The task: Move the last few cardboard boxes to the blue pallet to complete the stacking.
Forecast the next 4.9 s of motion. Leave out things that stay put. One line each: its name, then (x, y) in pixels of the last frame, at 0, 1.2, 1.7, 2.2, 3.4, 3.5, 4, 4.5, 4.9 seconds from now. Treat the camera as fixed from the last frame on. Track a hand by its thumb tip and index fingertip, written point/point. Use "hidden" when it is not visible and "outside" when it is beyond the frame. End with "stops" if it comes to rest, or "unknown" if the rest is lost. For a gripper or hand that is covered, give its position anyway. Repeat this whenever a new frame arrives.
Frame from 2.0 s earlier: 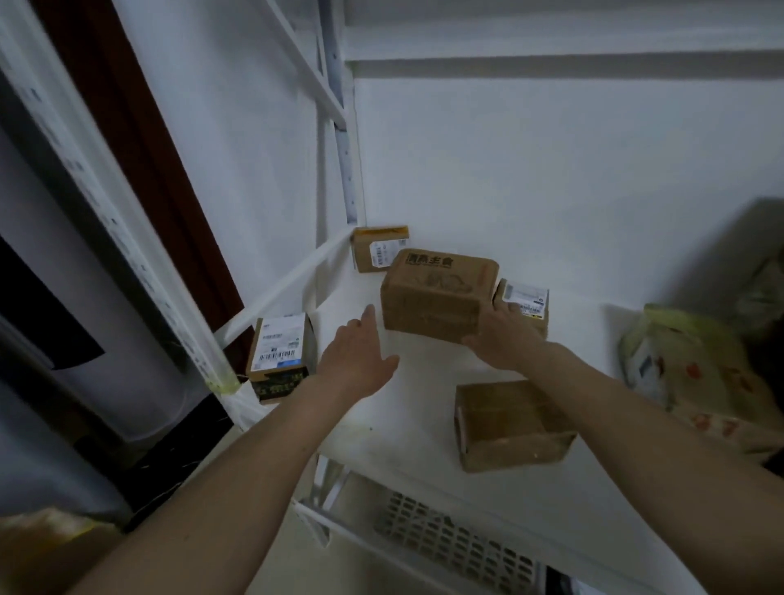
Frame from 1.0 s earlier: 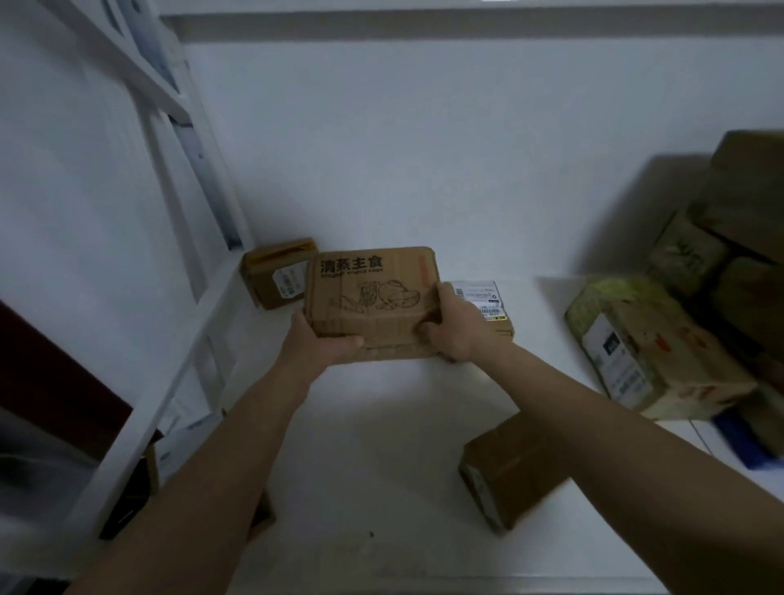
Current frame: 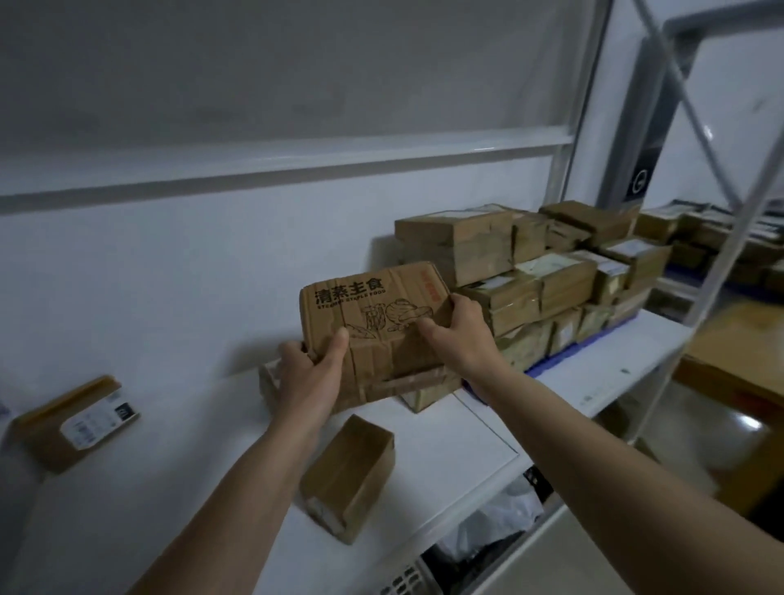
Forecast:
cardboard box with black Chinese print and food drawing: (380, 331) (680, 250) (633, 186) (598, 168) (581, 193) (583, 191) (574, 193) stops
left hand: (337, 327)/(315, 345) (665, 252)/(634, 255) (625, 183)/(603, 188) (597, 170)/(579, 170) (592, 168)/(551, 191) (593, 167)/(551, 188) (584, 172)/(545, 189) (589, 170)/(544, 193) (570, 191)/(554, 178)
right hand: (414, 313)/(439, 296) (729, 234)/(729, 225) (680, 166)/(685, 160) (641, 145)/(632, 143) (621, 162)/(601, 179) (625, 159)/(598, 177) (619, 161)/(590, 180) (615, 162)/(593, 180) (599, 174)/(590, 157)

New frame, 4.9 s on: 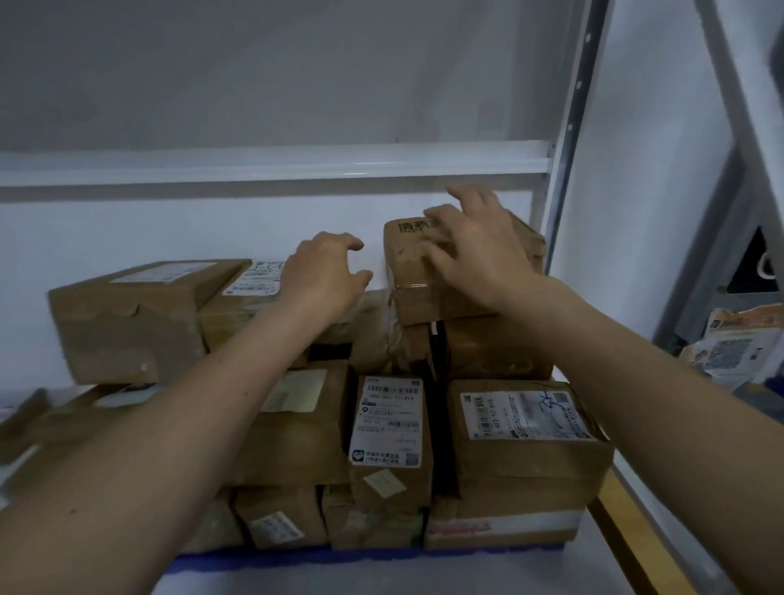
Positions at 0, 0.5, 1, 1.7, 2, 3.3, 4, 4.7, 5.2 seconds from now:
cardboard box with yellow-green tape and red marks: (88, 429) (88, 429) (88, 429) (88, 429) (82, 453) outside (236, 213) (355, 271) (364, 308)
left hand: (369, 263)/(357, 235) (150, 359)/(144, 337) outside outside outside outside (72, 286)/(134, 187) (289, 319)/(298, 248) (302, 344)/(306, 298)
right hand: (430, 239)/(431, 202) (150, 349)/(140, 301) outside outside outside/(54, 442) outside (84, 242)/(175, 147) (307, 288)/(343, 223) (331, 330)/(353, 266)

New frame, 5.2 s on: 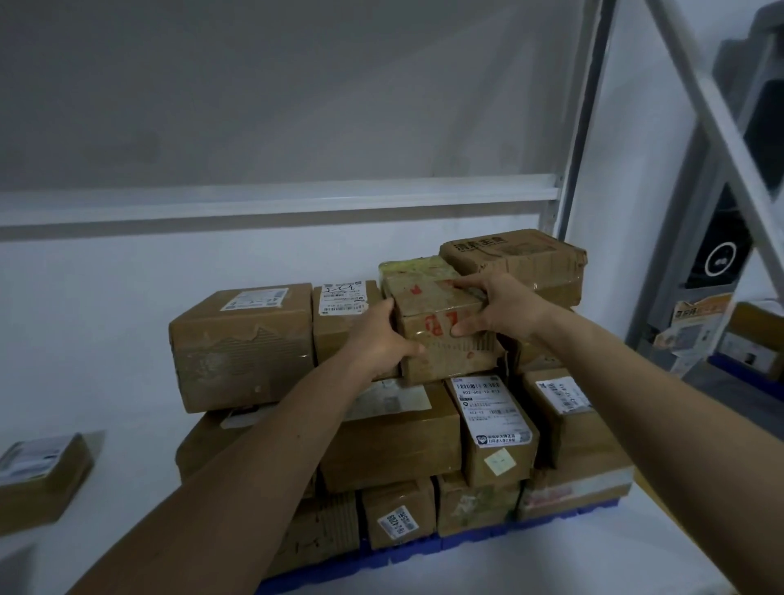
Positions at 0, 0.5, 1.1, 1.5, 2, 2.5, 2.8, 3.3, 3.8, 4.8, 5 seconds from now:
left hand: (427, 350)/(413, 312) (427, 357)/(407, 321) (418, 351)/(412, 325) (282, 321)/(279, 299) outside outside outside outside outside outside outside
right hand: (452, 335)/(448, 282) (450, 347)/(449, 292) (453, 342)/(448, 293) (329, 319)/(310, 288) (7, 571)/outside outside outside outside outside outside outside

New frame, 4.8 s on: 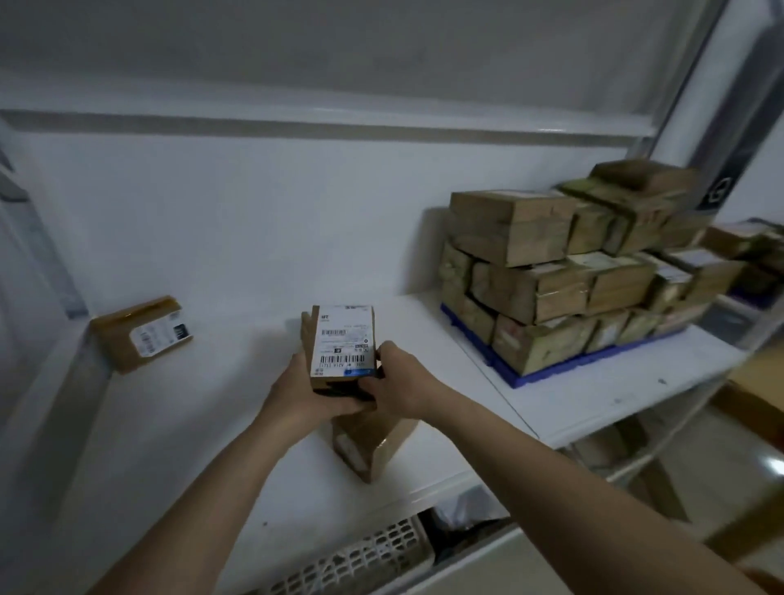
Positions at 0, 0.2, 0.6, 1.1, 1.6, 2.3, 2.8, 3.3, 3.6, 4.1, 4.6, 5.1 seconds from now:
small box with black band and white label: (343, 348) (408, 338) (567, 293) (632, 262) (579, 239) (567, 240) (562, 249) stops
plain brown box with clear tape: (371, 442) (371, 442) (371, 442) (371, 442) (371, 442) (371, 442) (371, 442) (371, 442) (371, 442) (377, 422) (431, 381) (612, 350)
left hand: (372, 407)/(361, 346) (435, 393)/(427, 342) (588, 344)/(575, 303) (659, 294)/(597, 250) (592, 248)/(533, 210) (574, 242)/(518, 228) (535, 267)/(501, 255) (412, 432)/(406, 433) (355, 458)/(329, 439) (383, 485)/(362, 446) (440, 414)/(426, 374) (611, 369)/(588, 350)
right hand: (363, 376)/(374, 355) (419, 366)/(432, 345) (578, 298)/(571, 288) (657, 279)/(651, 269) (599, 247)/(609, 221) (585, 245)/(597, 224) (577, 257)/(567, 245) (463, 396)/(440, 389) (416, 395)/(402, 387) (381, 388)/(398, 380) (456, 352)/(462, 343) (629, 333)/(633, 329)

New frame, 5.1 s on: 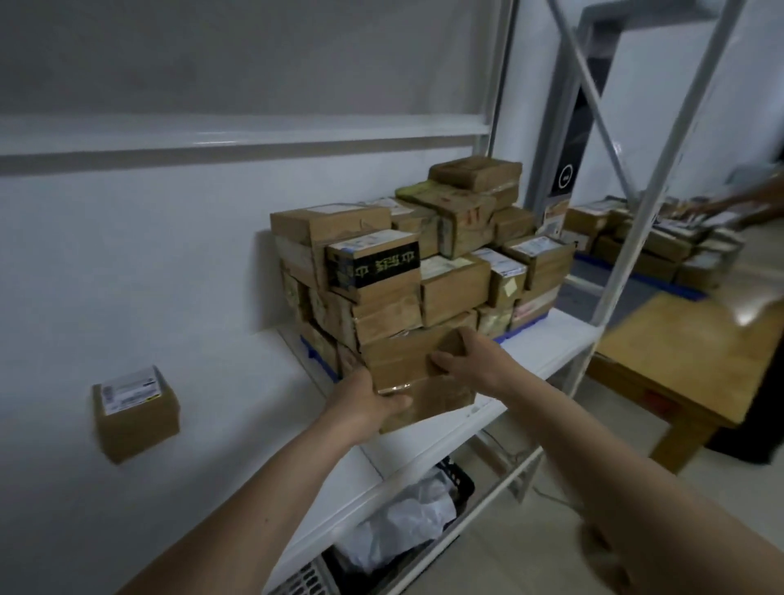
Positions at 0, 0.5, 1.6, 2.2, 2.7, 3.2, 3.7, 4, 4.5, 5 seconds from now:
plain brown box with clear tape: (419, 372) (495, 269) (454, 249) (450, 248) (446, 249) (446, 248) (445, 249) (443, 249) (437, 249) (437, 246)
left hand: (413, 397)/(399, 375) (493, 285)/(448, 252) (465, 253)/(416, 221) (456, 248)/(422, 227) (454, 252)/(432, 237) (467, 256)/(438, 226) (494, 261)/(453, 202) (489, 260)/(457, 198) (481, 256)/(452, 197) (484, 249)/(431, 214)
right hand: (429, 351)/(443, 342) (513, 283)/(520, 231) (473, 249)/(466, 218) (467, 242)/(464, 213) (467, 242)/(464, 212) (476, 229)/(470, 210) (476, 190)/(472, 207) (476, 188)/(472, 196) (467, 190)/(459, 200) (472, 194)/(462, 205)

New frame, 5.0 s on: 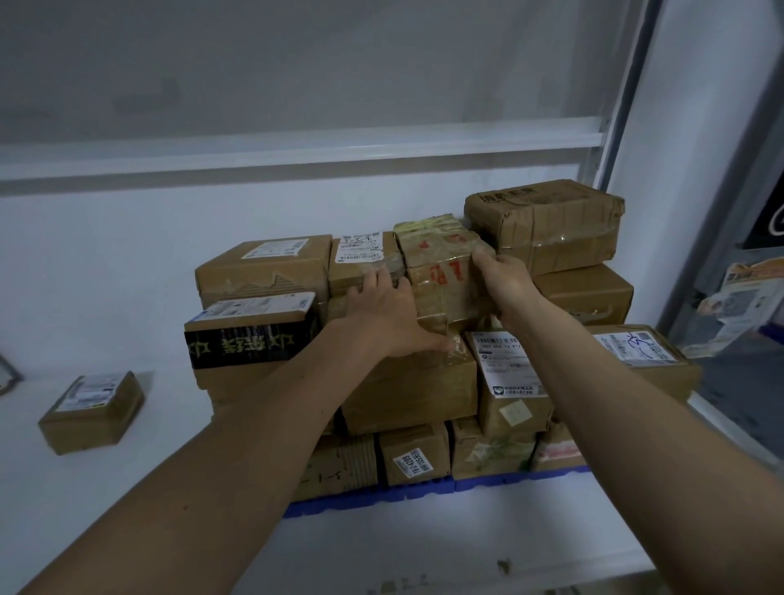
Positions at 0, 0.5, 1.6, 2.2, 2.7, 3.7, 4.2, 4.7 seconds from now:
small box with orange tape and white label: (7, 375) (7, 375) (7, 375) (7, 375) (7, 375) (9, 381) (8, 392) (16, 400)
left hand: (455, 344)/(402, 271) (448, 351)/(410, 280) outside outside outside outside outside outside
right hand: (474, 249)/(468, 262) (459, 248)/(465, 224) outside outside outside outside outside outside

